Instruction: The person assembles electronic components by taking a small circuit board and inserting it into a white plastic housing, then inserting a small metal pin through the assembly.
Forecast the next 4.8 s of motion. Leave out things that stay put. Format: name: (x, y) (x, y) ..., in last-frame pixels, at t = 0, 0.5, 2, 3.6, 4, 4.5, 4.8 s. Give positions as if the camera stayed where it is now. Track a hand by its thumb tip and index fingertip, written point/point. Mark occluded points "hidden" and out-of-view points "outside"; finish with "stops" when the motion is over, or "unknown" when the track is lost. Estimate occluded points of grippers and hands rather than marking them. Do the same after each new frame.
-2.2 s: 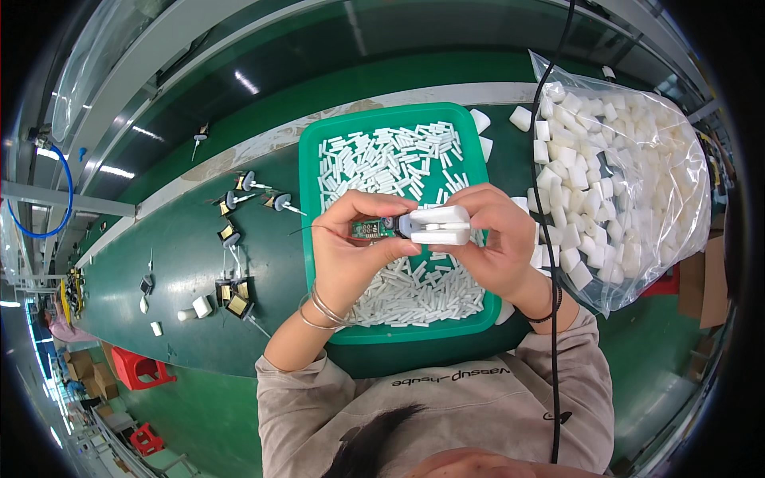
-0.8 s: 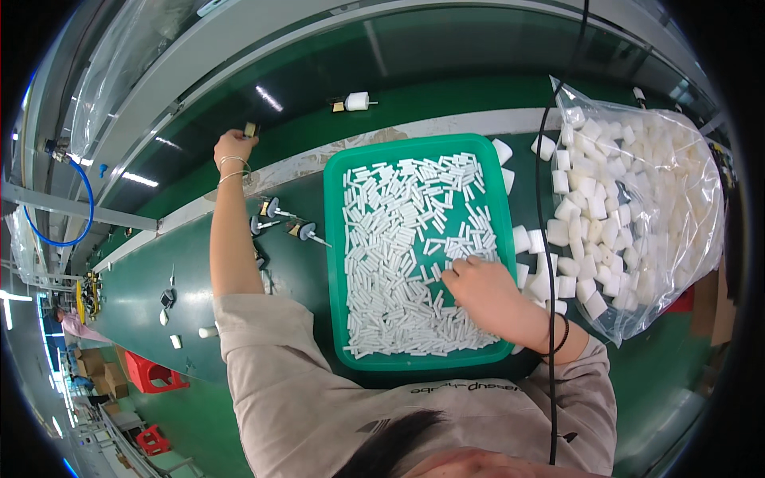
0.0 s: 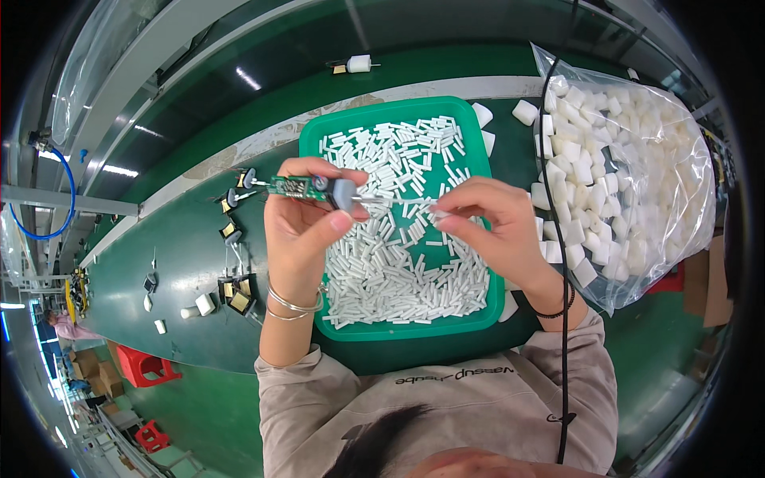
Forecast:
circuit board assembly with metal pin: (311, 189) (344, 204) (381, 211) (264, 294) (302, 290) (302, 300) (300, 299)
small white tube: (438, 213) (458, 209) (421, 223) hidden hidden hidden hidden
white foam housing: hidden hidden hidden (442, 186) (420, 215) (422, 227) (395, 244)
left hand: (350, 213)/(328, 166) (387, 227)/(361, 180) (406, 233)/(393, 204) (421, 208)/(398, 164) (432, 213)/(413, 175) (431, 221)/(413, 180) (430, 222)/(411, 183)
right hand: (443, 219)/(436, 202) (466, 218)/(461, 196) (488, 199)/(490, 176) (477, 173)/(490, 139) (480, 173)/(494, 132) (488, 178)/(512, 123) (474, 185)/(497, 138)

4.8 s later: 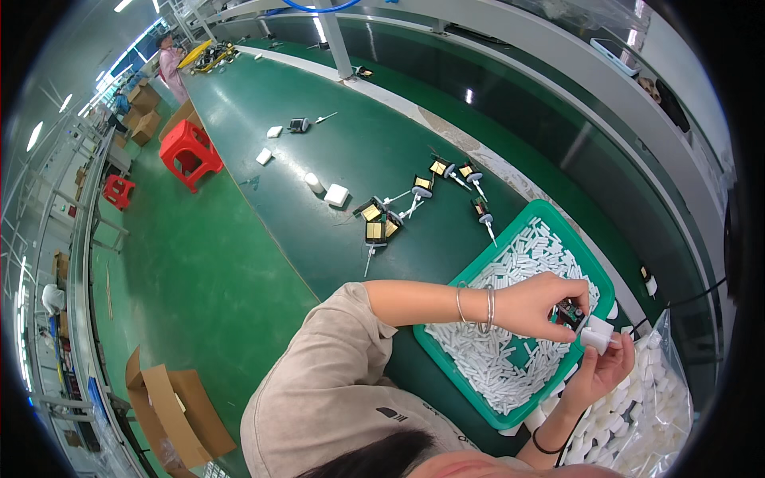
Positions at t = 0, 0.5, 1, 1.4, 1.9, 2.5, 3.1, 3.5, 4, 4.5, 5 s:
circuit board assembly with metal pin: (569, 314) (560, 320) (562, 314) (568, 308) (562, 179) (571, 192) stops
white foam housing: (596, 333) (586, 337) (588, 334) (594, 325) (580, 190) (586, 202) stops
circuit board assembly with metal pin: (442, 167) (442, 167) (442, 167) (442, 167) (442, 167) (442, 167) (447, 142) (410, 151) stops
circuit board assembly with metal pin: (374, 233) (374, 233) (374, 233) (374, 233) (374, 233) (374, 233) (374, 233) (374, 233) (364, 228) (524, 304) (541, 300)
small white tube: hidden hidden hidden hidden hidden hidden hidden (510, 333) (519, 336) (576, 334) (585, 339)
left hand: (568, 337)/(581, 309) (562, 343)/(576, 315) (559, 341)/(573, 312) (564, 334)/(575, 299) (571, 190)/(567, 179) (426, 162)/(421, 148) (452, 156)/(451, 132) (411, 166)/(412, 146) (365, 236)/(379, 229) (531, 320)/(552, 306) (542, 321)/(557, 300)
right hand: (593, 342)/(627, 333) (576, 349)/(610, 354) (571, 342)/(605, 328) (581, 336)/(600, 317) (553, 341)/(581, 310) (509, 360)/(516, 354) (512, 353)/(517, 349) (516, 352)/(518, 341) (526, 344)/(527, 335) (573, 337)/(579, 328) (582, 342)/(589, 332)

